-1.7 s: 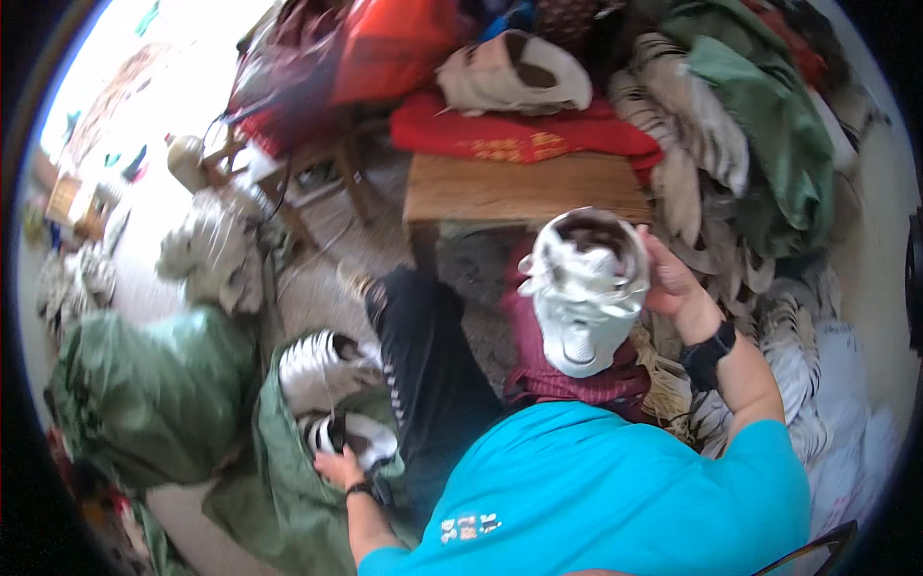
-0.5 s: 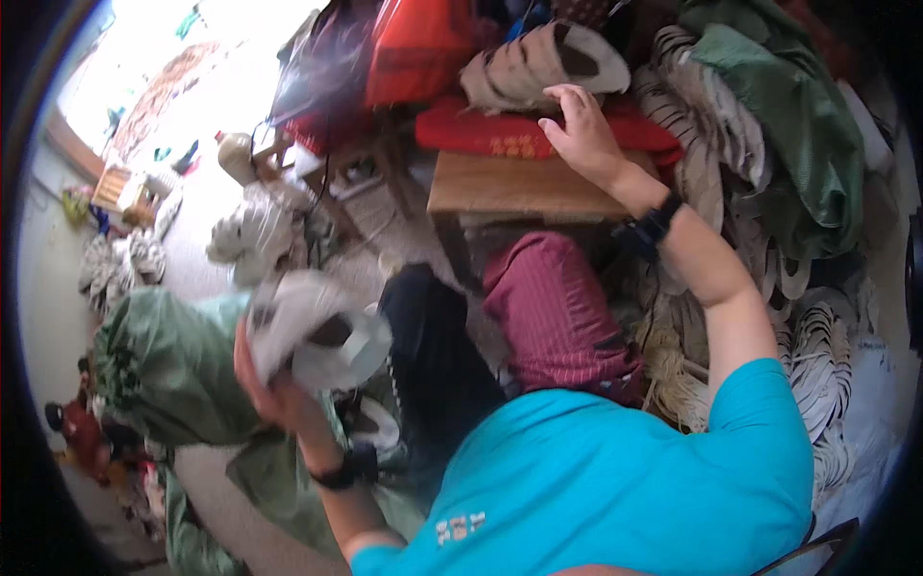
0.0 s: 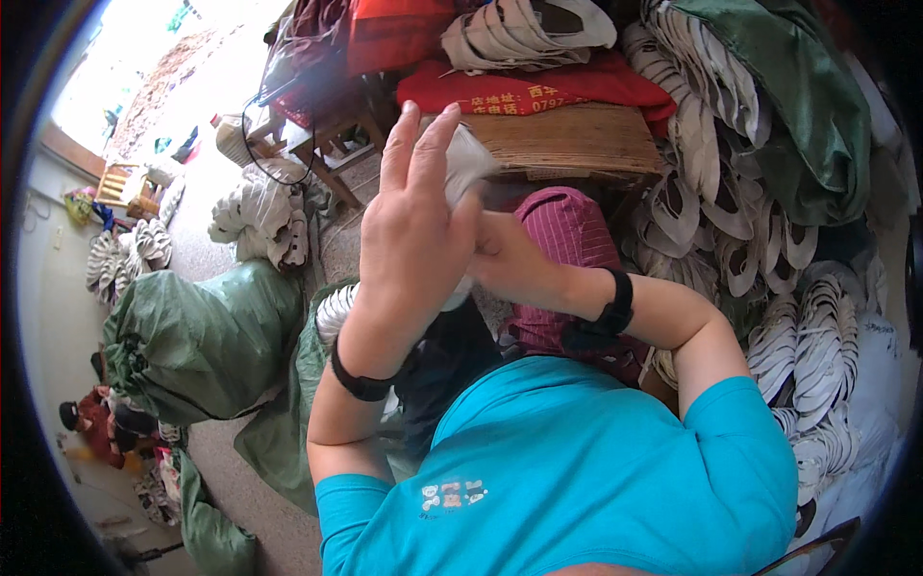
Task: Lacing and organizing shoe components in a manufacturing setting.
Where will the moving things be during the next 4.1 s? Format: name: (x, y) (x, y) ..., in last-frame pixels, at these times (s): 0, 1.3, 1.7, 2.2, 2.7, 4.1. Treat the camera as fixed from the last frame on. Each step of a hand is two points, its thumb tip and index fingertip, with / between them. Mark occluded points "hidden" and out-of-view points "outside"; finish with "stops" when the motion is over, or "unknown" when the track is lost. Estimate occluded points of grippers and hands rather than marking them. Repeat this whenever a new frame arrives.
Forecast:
white mesh shoe upper: (464, 180) (559, 239) (555, 238) (558, 237) (588, 235) (566, 239)
flat white shoelace: hidden hidden hidden (658, 337) (662, 297) (577, 240)
left hand: (456, 193)/(452, 119) (541, 222)/(512, 179) (534, 218)/(502, 179) (538, 220)/(505, 179) (568, 232)/(564, 184) (558, 259)/(565, 238)
right hand: (443, 255)/(434, 221) (669, 331)/(671, 336) (658, 359)/(662, 354) (652, 342)/(659, 338) (660, 302)/(666, 302) (593, 240)/(599, 234)

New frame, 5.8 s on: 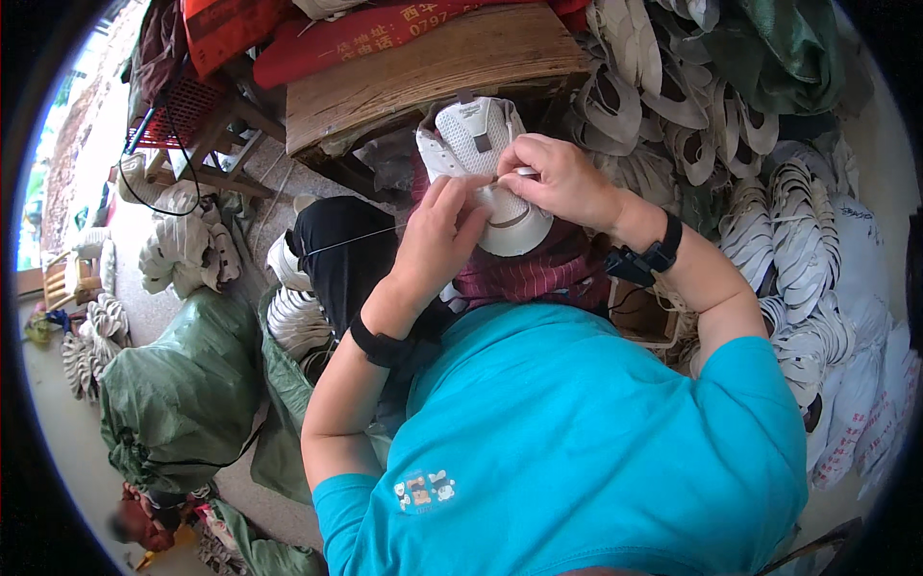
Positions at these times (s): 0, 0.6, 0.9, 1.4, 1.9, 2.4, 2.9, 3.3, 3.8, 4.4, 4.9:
white mesh shoe upper: (486, 176) (489, 173) (488, 173) (491, 171) (492, 171) (487, 176) (492, 176) (480, 166) (526, 130) (525, 140) (526, 143)
flat white shoelace: (502, 177) (494, 179) (407, 182) (462, 191) (535, 170) (504, 176) (490, 181) (478, 171) (508, 146) (508, 154) (510, 156)
left hand: (484, 213)/(489, 185) (479, 186)/(472, 177) (258, 216)/(256, 211) (238, 243)/(245, 232) (467, 191)/(463, 211) (470, 188)/(456, 196) (460, 200)/(460, 175) (458, 176)/(448, 176) (488, 150)/(475, 141) (489, 179)/(481, 162) (489, 158)/(482, 157)
right hand: (507, 180)/(512, 167) (502, 183)/(500, 169) (513, 180)/(515, 165) (593, 181)/(590, 173) (716, 193)/(714, 186) (639, 171)/(635, 163) (520, 175)/(526, 182) (514, 169)/(521, 163) (532, 155)/(523, 142) (546, 160)/(523, 141) (520, 151)/(531, 141)

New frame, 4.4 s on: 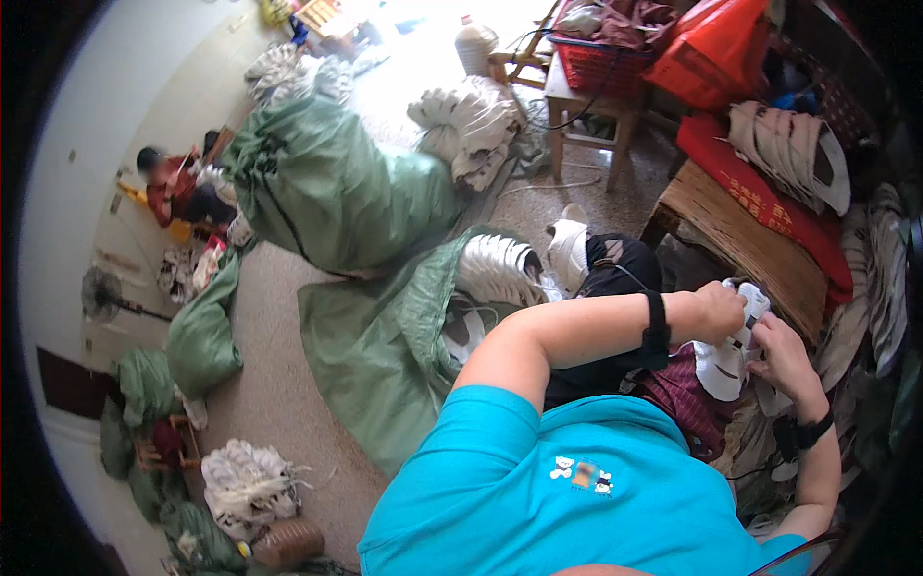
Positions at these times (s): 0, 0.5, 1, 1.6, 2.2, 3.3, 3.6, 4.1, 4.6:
white mesh shoe upper: (733, 343) (730, 344) (731, 341) (712, 360) (714, 343) (701, 325) (696, 330) stops
flat white shoelace: (740, 343) (739, 345) (737, 337) (761, 329) (815, 336) (828, 316) (770, 284) (715, 334) (724, 339)
left hand: (715, 344)/(720, 330) (729, 333)/(724, 328) (735, 327)/(724, 324) (783, 297)/(767, 296) (782, 333)/(756, 366) (846, 190)/(826, 242) (792, 177)/(800, 226) (489, 162)/(491, 166) (662, 233)/(670, 232)
right hand: (752, 367)/(757, 345) (748, 348)/(757, 349) (746, 341)/(754, 343) (772, 345)/(776, 342) unknown

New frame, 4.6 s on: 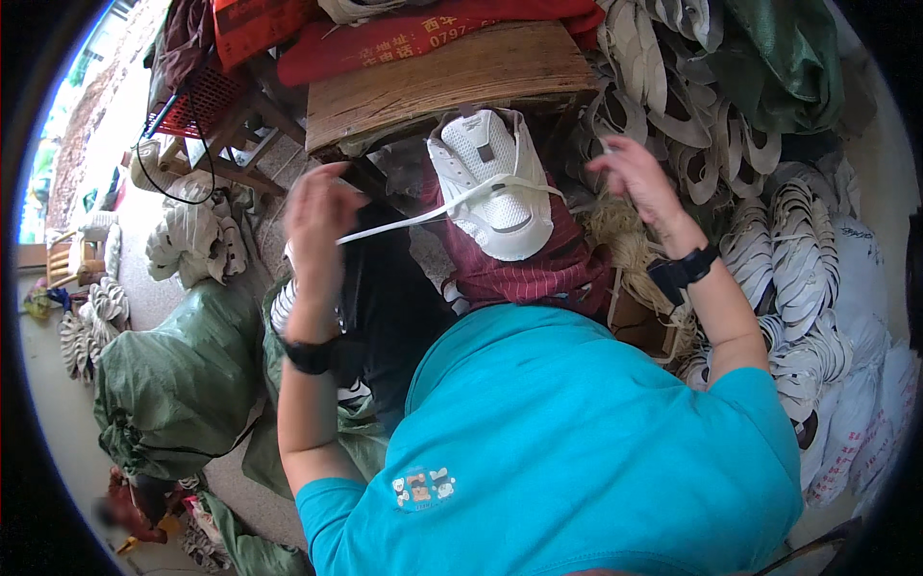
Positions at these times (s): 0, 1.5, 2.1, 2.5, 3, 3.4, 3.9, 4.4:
flat white shoelace: (490, 184) (494, 187) (488, 187) (489, 184) (487, 176) (473, 194) (482, 174) (483, 173)
left hand: (328, 184)/(338, 170) (470, 193)/(454, 194) (452, 200)/(456, 176) (468, 178)/(450, 178) (467, 142)/(464, 160) (456, 75)/(461, 75) (300, 133)/(318, 127) (439, 194)/(427, 167)
right hand: (608, 156)/(603, 144) (532, 163)/(519, 148) (531, 170)/(520, 151) (521, 165)/(524, 151) (497, 148)/(510, 153) (475, 146)/(478, 165) outside (527, 137)/(520, 125)

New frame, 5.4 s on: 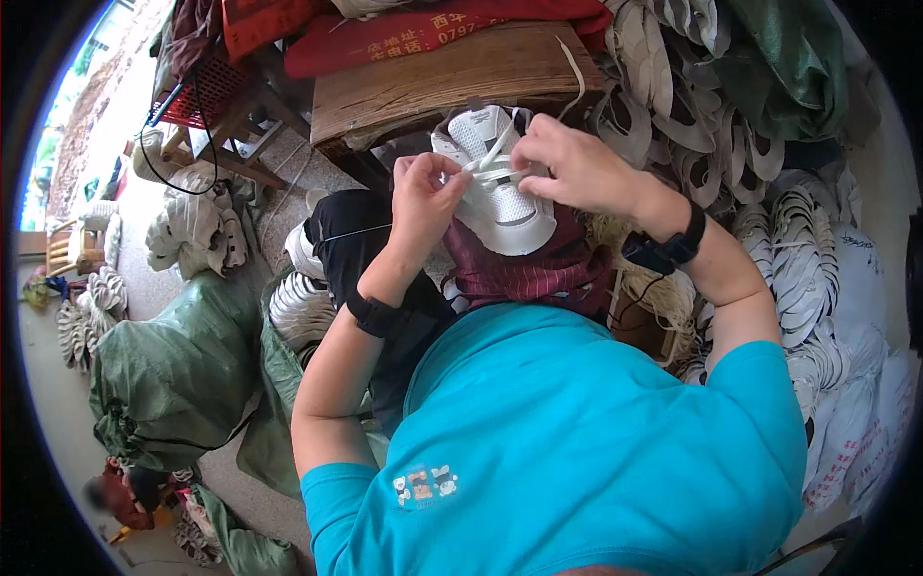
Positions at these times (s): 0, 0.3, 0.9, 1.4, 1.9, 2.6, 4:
left hand: (464, 178)/(445, 160) (466, 165)/(458, 165) (424, 178)/(417, 168) (416, 183)/(415, 179) (271, 231)/(269, 225) (260, 189)/(267, 174) (457, 180)/(464, 195)
right hand: (530, 182)/(528, 168) (509, 178)/(527, 172) (509, 151)/(507, 138) (500, 161)/(499, 148) (621, 168)/(617, 167) (648, 158)/(639, 147) (528, 155)/(536, 154)

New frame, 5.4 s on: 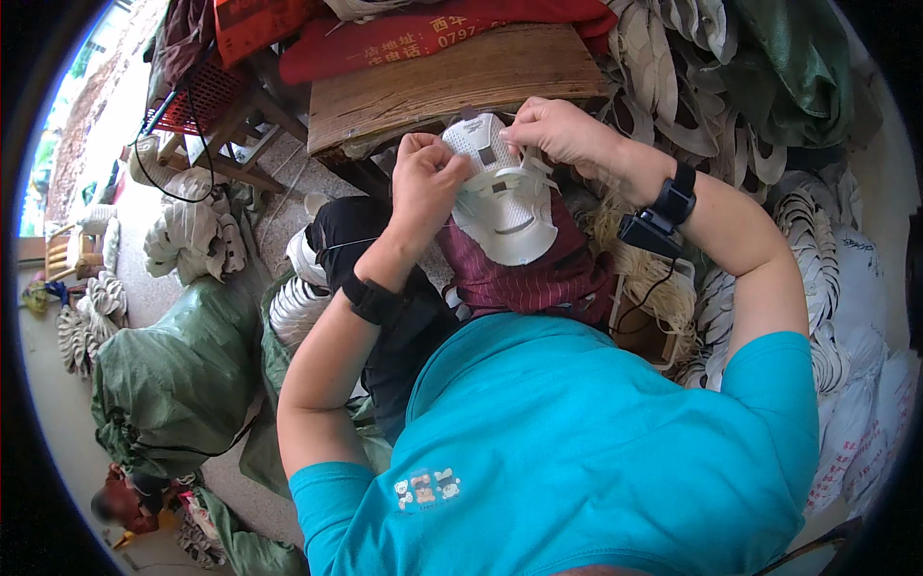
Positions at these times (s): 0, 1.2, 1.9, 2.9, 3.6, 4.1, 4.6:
flat white shoelace: (500, 176) (496, 175) (481, 165) (504, 176) (503, 176) (497, 172) (493, 178)
left hand: (465, 159)/(454, 168) (475, 168)/(468, 159) (451, 170)/(459, 159) (480, 167)/(473, 148) (478, 156)/(468, 144) (300, 144)/(292, 144) (452, 190)/(447, 171)
right hand: (503, 141)/(516, 151) (502, 151)/(501, 139) (376, 95)/(366, 84) (521, 161)/(523, 147) (530, 152)/(534, 145) (673, 135)/(678, 134) (528, 154)/(533, 138)

